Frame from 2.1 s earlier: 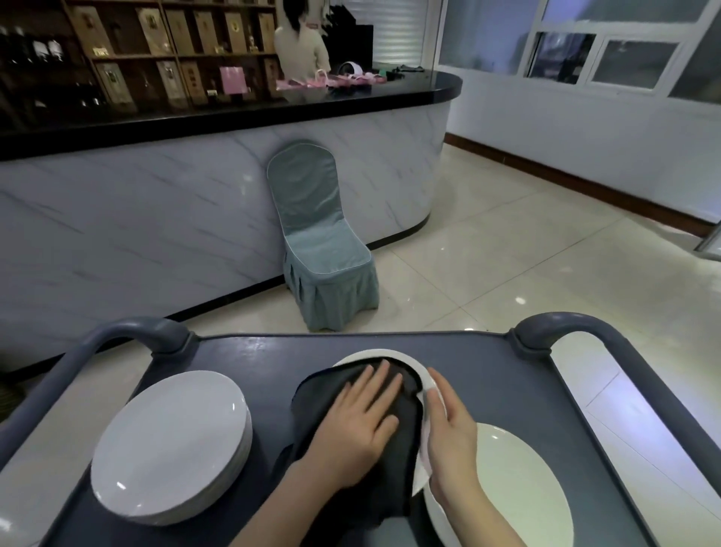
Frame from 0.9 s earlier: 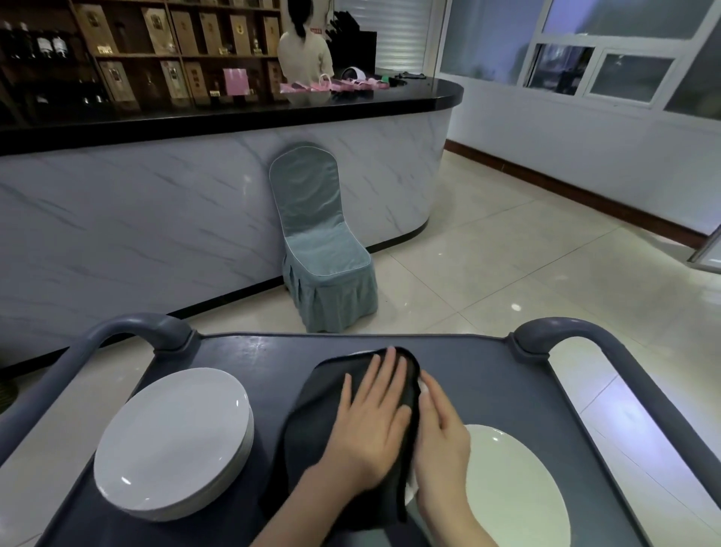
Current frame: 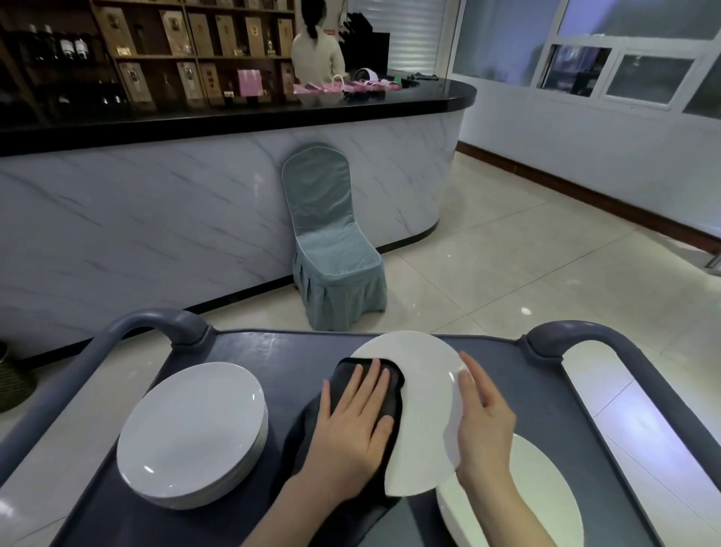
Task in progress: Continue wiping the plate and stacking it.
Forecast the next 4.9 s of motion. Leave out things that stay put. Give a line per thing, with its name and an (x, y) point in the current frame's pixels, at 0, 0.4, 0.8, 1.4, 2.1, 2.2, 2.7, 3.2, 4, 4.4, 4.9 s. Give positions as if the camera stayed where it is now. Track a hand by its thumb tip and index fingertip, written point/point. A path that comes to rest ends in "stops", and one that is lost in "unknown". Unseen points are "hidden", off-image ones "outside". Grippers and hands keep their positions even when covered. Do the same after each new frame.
white round plate: (408, 414) (389, 435) (418, 448) (413, 440) (395, 418) (407, 444) (415, 438) (416, 444) (390, 387) (404, 438) (409, 439)
dark gray and purple cloth: (341, 451) (349, 450) (343, 459) (341, 459) (334, 460) (329, 457) (338, 454) (342, 457) (341, 442) (318, 447) (323, 460)
left hand: (384, 415)/(386, 371) (409, 429)/(414, 379) (381, 374)/(366, 372) (365, 366)/(350, 384) (336, 359)/(335, 382) (363, 360)/(349, 380) (357, 375)/(350, 400) (358, 380)/(349, 409) (327, 367)/(336, 387) (364, 362)/(356, 374) (359, 374)/(350, 388)
right hand: (462, 375)/(460, 355) (433, 398)/(428, 377) (442, 383)/(429, 366) (451, 378)/(434, 362) (441, 374)/(441, 348) (424, 378)/(411, 348) (451, 371)/(438, 347) (449, 377)/(439, 356) (445, 368)/(451, 343) (410, 362)/(395, 343) (431, 369)/(418, 347)

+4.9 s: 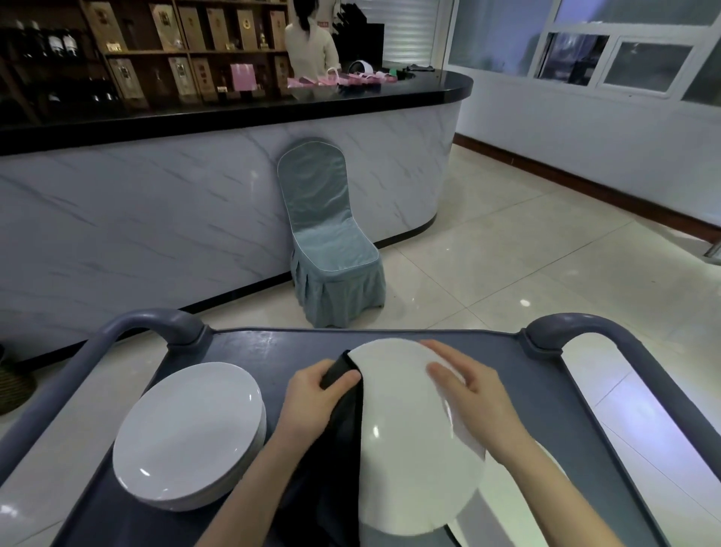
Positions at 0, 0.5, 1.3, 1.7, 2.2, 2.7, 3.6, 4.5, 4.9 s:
white round plate: (408, 436) (405, 428) (377, 373) (395, 460) (373, 399) (392, 415) (381, 388) (389, 395) (395, 405)
dark gray and purple cloth: (321, 459) (324, 477) (328, 451) (307, 452) (322, 462) (314, 453) (309, 451) (332, 424) (339, 446)
left hand: (356, 372)/(347, 386) (345, 408)/(342, 432) (312, 363)/(323, 368) (361, 376)/(354, 392) (311, 381)/(319, 392) (329, 368)/(337, 382) (317, 363)/(329, 371) (380, 386)/(377, 337) (348, 368)/(347, 329)
right hand: (429, 366)/(415, 344) (439, 367)/(429, 345) (430, 341)/(438, 325) (393, 370)/(373, 360) (420, 358)/(425, 345) (422, 344)/(407, 334) (426, 432)/(380, 416) (398, 386)/(394, 337) (408, 394)/(407, 347)

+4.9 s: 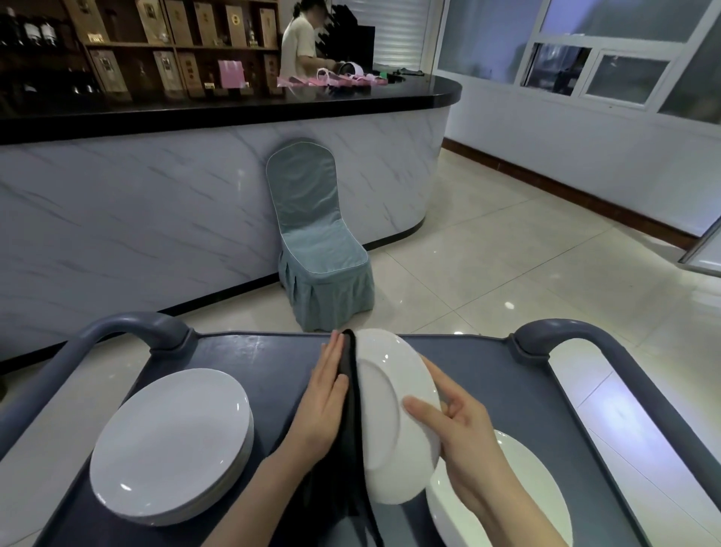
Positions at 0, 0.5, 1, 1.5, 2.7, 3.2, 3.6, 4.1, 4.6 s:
white round plate: (389, 416) (393, 403) (402, 360) (379, 365) (389, 387) (395, 379) (388, 394) (312, 393) (229, 416)
dark gray and purple cloth: (330, 457) (318, 453) (317, 457) (326, 451) (315, 455) (318, 462) (322, 474) (314, 471) (314, 471)
left hand: (341, 376)/(340, 336) (343, 391)/(342, 345) (365, 430)/(362, 385) (385, 412)/(388, 362) (379, 421)/(376, 372) (388, 433)/(387, 383) (349, 399)/(344, 372) (269, 389)/(260, 369) (146, 424)/(144, 394)
right hand: (402, 404)/(401, 356) (414, 389)/(411, 345) (432, 353)/(446, 326) (399, 374)/(382, 357) (413, 384)/(399, 360) (419, 375)/(406, 355) (409, 388)/(398, 363) (296, 451)/(272, 420) (280, 419)/(266, 394)

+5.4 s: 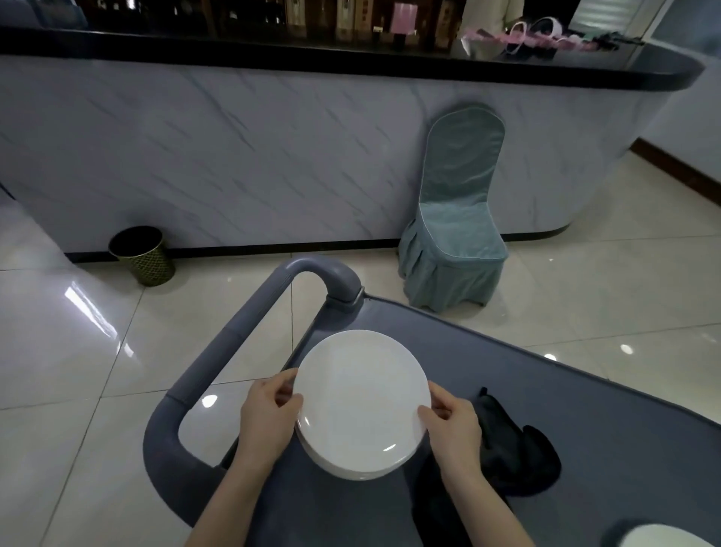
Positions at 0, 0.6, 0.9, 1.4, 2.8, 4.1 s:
white round plate: (362, 400) (347, 394) stops
white round plate: (662, 539) (662, 539) (662, 539) outside (635, 535) (667, 532)
dark gray and purple cloth: (490, 465) (490, 465) (490, 465) (490, 465) (490, 465) (601, 510)
left hand: (296, 397)/(302, 370) (437, 415)/(451, 402) (592, 507)/(609, 498) outside/(630, 538) (453, 452)/(450, 425) outside
right hand: (422, 414)/(414, 382) (540, 464)/(537, 446) outside outside (705, 536)/(702, 507) outside

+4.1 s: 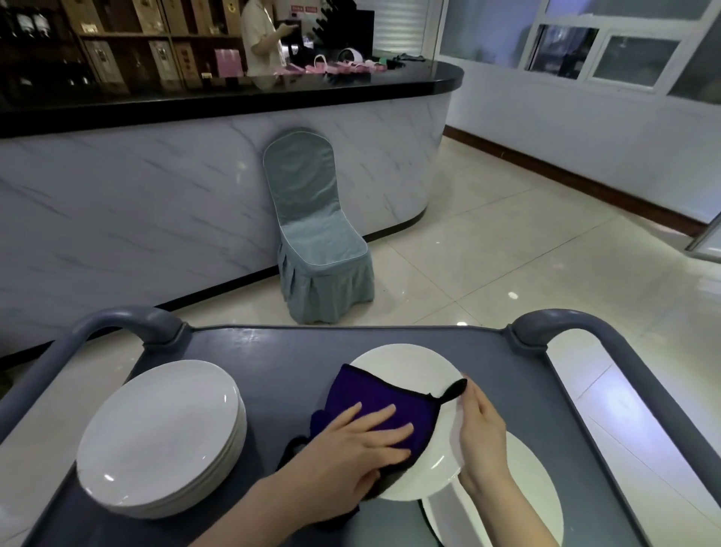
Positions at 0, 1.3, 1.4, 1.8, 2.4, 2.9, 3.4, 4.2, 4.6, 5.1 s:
white round plate: (400, 422) (381, 415) (377, 425) (403, 405) (414, 431) (400, 413) (391, 357) (402, 423) (390, 460) (387, 468)
dark gray and purple cloth: (363, 429) (346, 444) (346, 437) (336, 444) (339, 448) (329, 442) (330, 451) (313, 453) (303, 458) (295, 468)
left hand: (380, 462)/(417, 449) (412, 460)/(421, 412) (410, 411)/(412, 365) (403, 472)/(409, 419) (372, 360)/(369, 361) (338, 355)/(339, 368) (327, 343)/(338, 358) (337, 364)/(340, 384) (360, 369)/(347, 385) (355, 377)/(352, 388)
right hand: (465, 384)/(451, 373) (452, 392)/(440, 383) (438, 398)/(428, 390) (469, 380)/(460, 368) (438, 371)/(425, 355) (437, 359)/(425, 343) (448, 333)/(442, 317) (432, 352)/(416, 331) (399, 368)/(383, 348) (383, 376)/(367, 358)

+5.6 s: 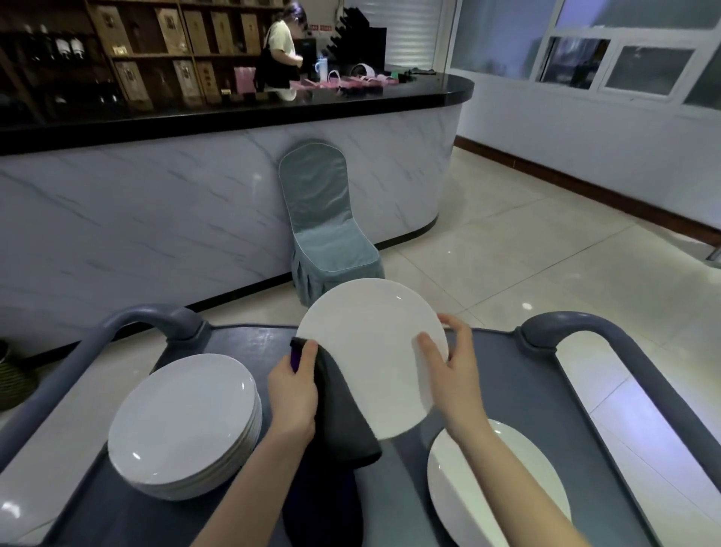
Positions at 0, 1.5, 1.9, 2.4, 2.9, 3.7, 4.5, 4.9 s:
white round plate: (373, 359) (394, 437) (359, 352) (388, 409) (383, 407) (370, 417) (339, 356) (363, 371)
dark gray and purple cloth: (329, 440) (308, 449) (340, 442) (312, 437) (305, 435) (290, 435) (305, 438) (296, 440)
left hand: (310, 339)/(321, 350) (344, 362)/(348, 370) (300, 353)/(309, 358) (332, 348)/(337, 363) (335, 345)/(333, 361) (333, 345)/(324, 361) (284, 354)/(294, 370) (299, 348)/(310, 364)
right hand: (420, 335)/(432, 316) (392, 347)/(376, 332) (411, 340)/(421, 320) (407, 332)/(401, 346) (392, 337)/(382, 321) (366, 335)/(361, 328) (379, 382)/(395, 334) (400, 401)/(356, 396)

